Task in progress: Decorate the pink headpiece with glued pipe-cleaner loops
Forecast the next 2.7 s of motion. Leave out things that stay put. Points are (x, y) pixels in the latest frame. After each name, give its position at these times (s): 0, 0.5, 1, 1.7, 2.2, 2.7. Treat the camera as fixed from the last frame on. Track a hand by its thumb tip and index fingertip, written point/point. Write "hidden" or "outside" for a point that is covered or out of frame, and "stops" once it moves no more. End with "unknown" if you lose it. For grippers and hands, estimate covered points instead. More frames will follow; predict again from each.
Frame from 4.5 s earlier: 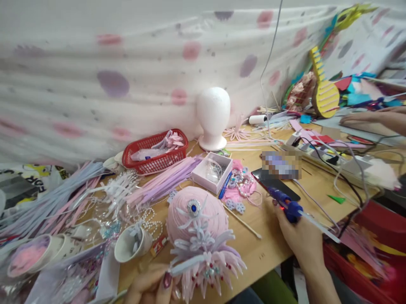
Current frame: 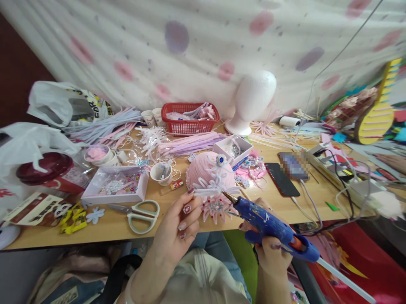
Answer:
blue hot glue gun: (274, 230) (277, 235) (280, 243) (286, 189) (285, 193) (285, 193)
pale blue pipe-cleaner loop: (206, 193) (206, 192) (207, 193) (190, 189) (198, 181) (239, 221)
left hand: (194, 192)/(183, 209) (190, 195)/(183, 209) (196, 192)/(183, 204) (182, 188)/(170, 198) (190, 182)/(181, 190) (214, 232)/(217, 236)

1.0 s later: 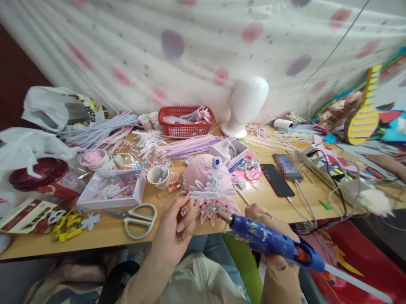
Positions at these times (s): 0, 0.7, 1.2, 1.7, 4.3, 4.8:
blue hot glue gun: (274, 241) (281, 189) (280, 193) stops
pale blue pipe-cleaner loop: (203, 195) (186, 191) (194, 183) (234, 221) (231, 184) (224, 187)
pink decorated headpiece: (209, 183) (209, 183) (209, 183) (209, 183) (217, 176) (216, 177)
left hand: (192, 194)/(180, 207) (179, 191)/(167, 201) (186, 185)/(177, 192) (210, 234)/(213, 237) unknown
right hand: (274, 258)/(246, 241) (275, 187)/(270, 187) unknown

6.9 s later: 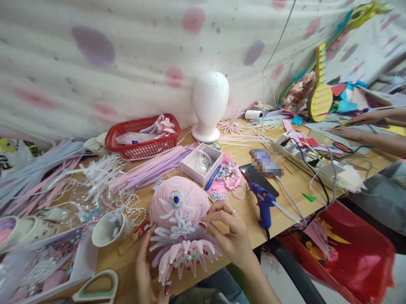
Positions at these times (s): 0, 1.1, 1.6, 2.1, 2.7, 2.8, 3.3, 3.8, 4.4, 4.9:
pink decorated headpiece: (181, 223) (180, 222) (175, 225) (179, 230) (181, 232) (181, 226) (183, 228) (182, 227) (183, 226) (183, 222)
left hand: (167, 274)/(150, 229) (180, 272)/(148, 231) (168, 271)/(149, 233) (167, 273)/(142, 234) (175, 265)/(147, 230) (176, 265)/(149, 230) (182, 261)/(150, 229) (181, 261)/(148, 230) (181, 259)/(144, 232) (180, 264)/(143, 236)
right hand: (205, 221)/(202, 223) (206, 217)/(204, 219) (205, 215)/(203, 217) (218, 211)/(220, 214) (223, 217)/(217, 220) (223, 217)/(218, 225) (227, 216)/(220, 225) (214, 214)/(208, 209) (208, 216)/(200, 214) (204, 217)/(201, 217)

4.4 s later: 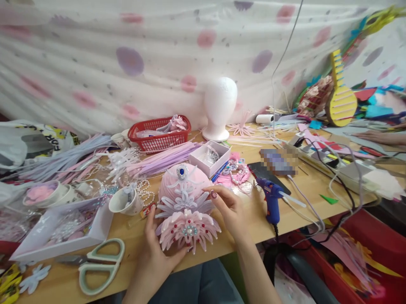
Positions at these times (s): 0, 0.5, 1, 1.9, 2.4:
left hand: (182, 239)/(151, 207) (181, 245)/(150, 211) (180, 255)/(152, 211) (188, 247)/(153, 207) (186, 247)/(156, 206)

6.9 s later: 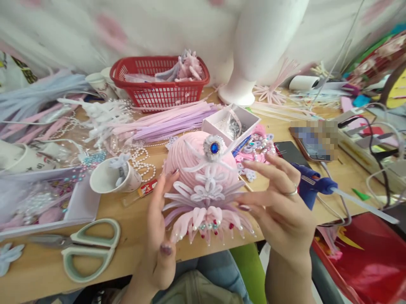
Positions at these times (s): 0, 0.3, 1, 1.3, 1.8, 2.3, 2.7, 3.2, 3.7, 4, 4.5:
pink decorated headpiece: (203, 186) (201, 190) (204, 199) stops
left hand: (164, 237)/(162, 175) (169, 236)/(162, 183) (144, 235)/(171, 180) (152, 201)/(161, 177) (164, 196)/(163, 185) (163, 200)/(163, 186) (155, 204)/(157, 192) (156, 206)/(157, 192) (155, 212)/(159, 202) (135, 236)/(153, 203) (139, 227)/(160, 177)
right hand: (245, 195)/(235, 202) outside/(344, 246) (249, 198)/(242, 181) (247, 195)/(239, 178) (246, 210)/(244, 188) (239, 205)/(235, 195) (248, 246)/(242, 225) (295, 266)/(276, 242) outside (302, 262)/(287, 223) (258, 209)/(252, 174)

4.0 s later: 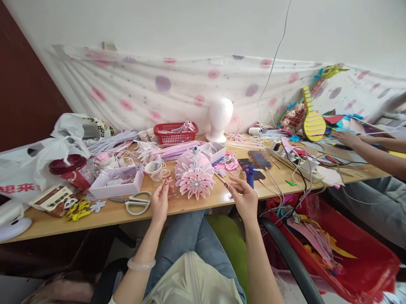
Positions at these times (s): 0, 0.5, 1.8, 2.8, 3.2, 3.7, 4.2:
left hand: (167, 182)/(171, 180) (171, 172)/(177, 163) (185, 168)/(185, 168) (183, 171)/(182, 168) (182, 172)/(181, 168) (182, 175)/(181, 173) (183, 167)/(184, 161)
right hand: (229, 183)/(229, 179) (214, 169)/(213, 161) (208, 165)/(206, 168) (208, 170)/(208, 172) (208, 171)/(208, 171) (209, 173)/(208, 176) (209, 167)/(208, 166)

